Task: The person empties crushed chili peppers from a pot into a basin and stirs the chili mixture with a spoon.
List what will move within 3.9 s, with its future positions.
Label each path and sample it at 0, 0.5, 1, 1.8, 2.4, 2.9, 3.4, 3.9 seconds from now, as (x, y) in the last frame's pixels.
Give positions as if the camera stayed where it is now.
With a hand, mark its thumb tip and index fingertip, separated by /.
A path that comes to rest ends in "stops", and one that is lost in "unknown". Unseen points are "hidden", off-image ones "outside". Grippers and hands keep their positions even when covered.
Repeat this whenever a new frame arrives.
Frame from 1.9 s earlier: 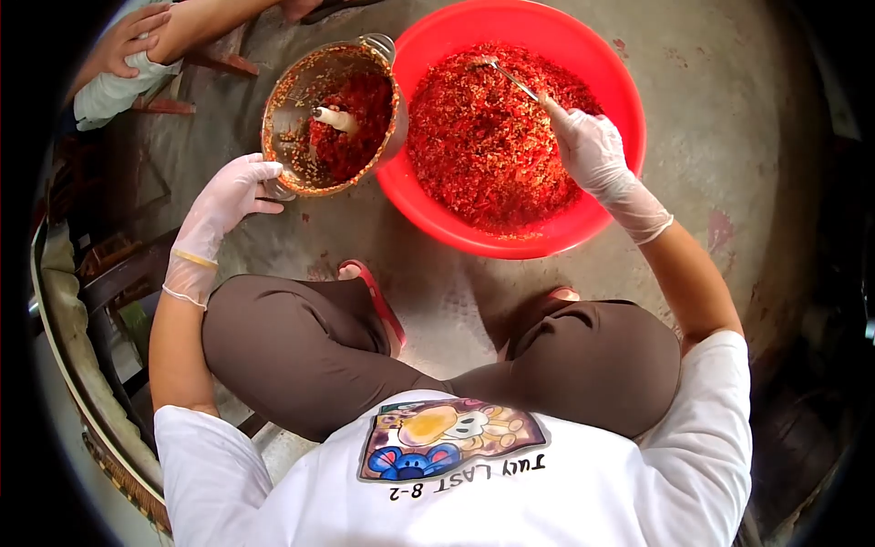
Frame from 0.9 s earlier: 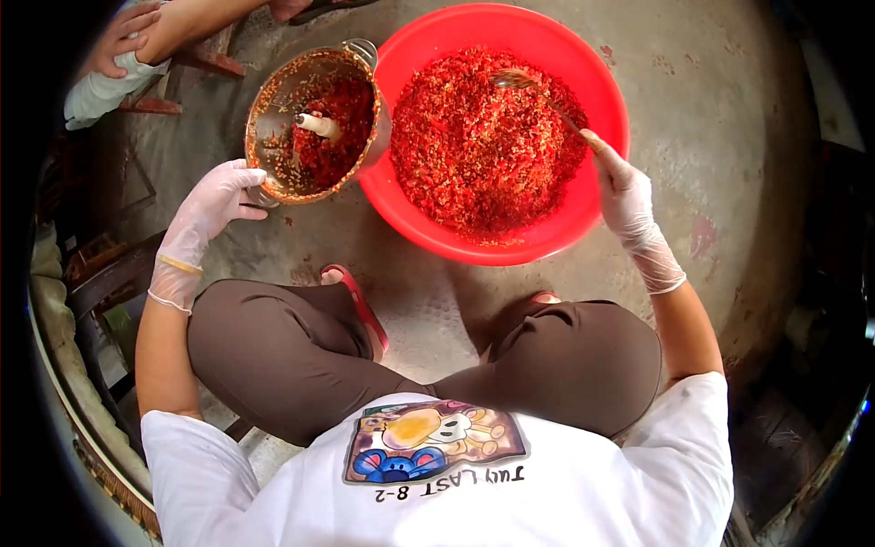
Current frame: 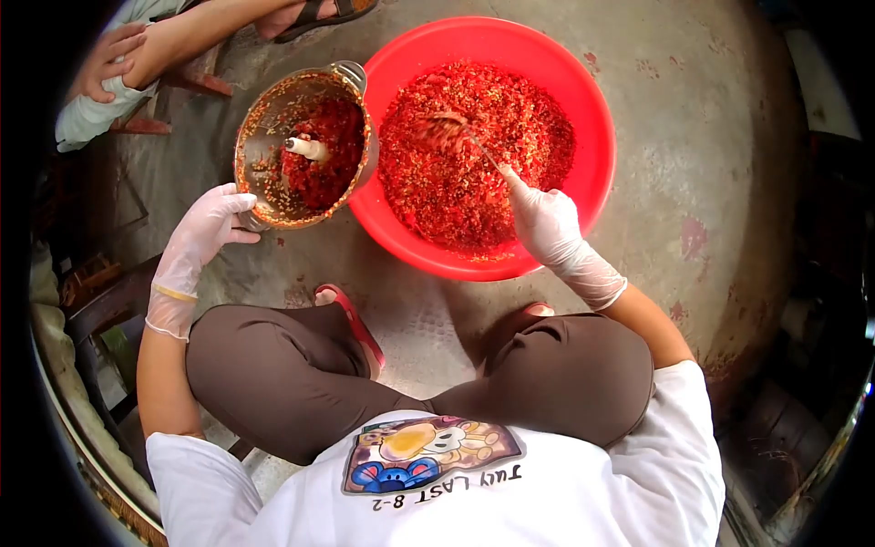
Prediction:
long metal spoon: (476, 142) (509, 123) (422, 173) (483, 145) (491, 150) (471, 197) (450, 219) (442, 223)
right hand: (524, 203)/(513, 169) (556, 175)/(547, 151) (483, 198)/(452, 175) (536, 189)/(528, 168) (541, 199)/(535, 179) (529, 233)/(517, 211) (521, 253)/(501, 230) (504, 263)/(481, 239)

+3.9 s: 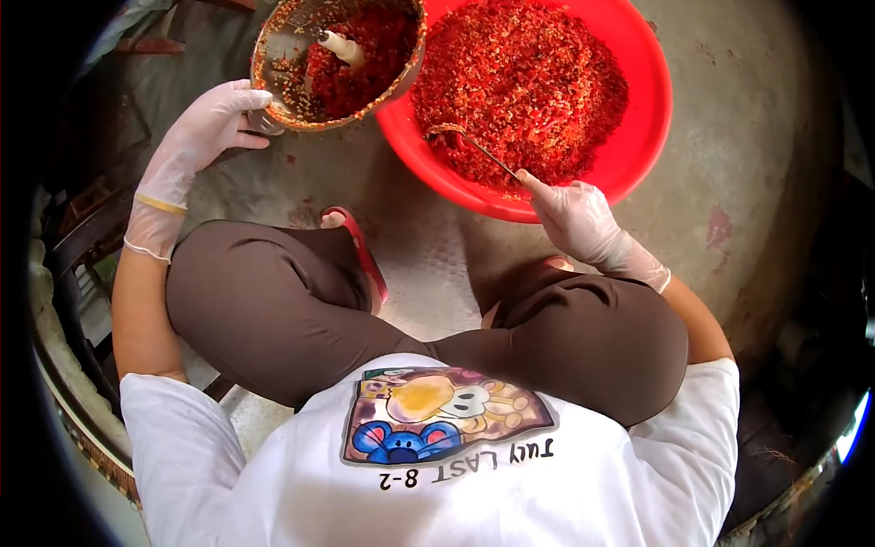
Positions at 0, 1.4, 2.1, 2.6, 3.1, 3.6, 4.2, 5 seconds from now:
long metal spoon: (483, 149) (514, 181) (555, 189) (582, 132) outside (554, 26) (553, 164) (574, 185)
right hand: (544, 205)/(525, 174) (565, 244)/(552, 210) (602, 203)/(584, 203) (672, 167)/(636, 169) (514, 39)/(478, 4) (647, 135)/(629, 96) (609, 222)/(591, 189) (629, 231)/(614, 206)

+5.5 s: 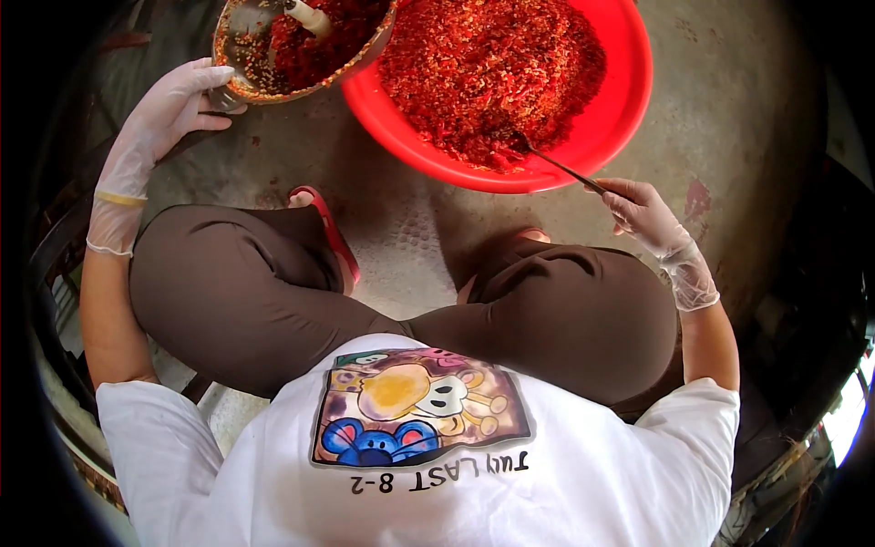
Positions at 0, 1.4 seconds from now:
steel food chopper pot: (305, 37) (298, 14)
long metal spoon: (556, 164) (346, 19)
right hand: (603, 194)/(589, 189) (500, 103)/(432, 27)

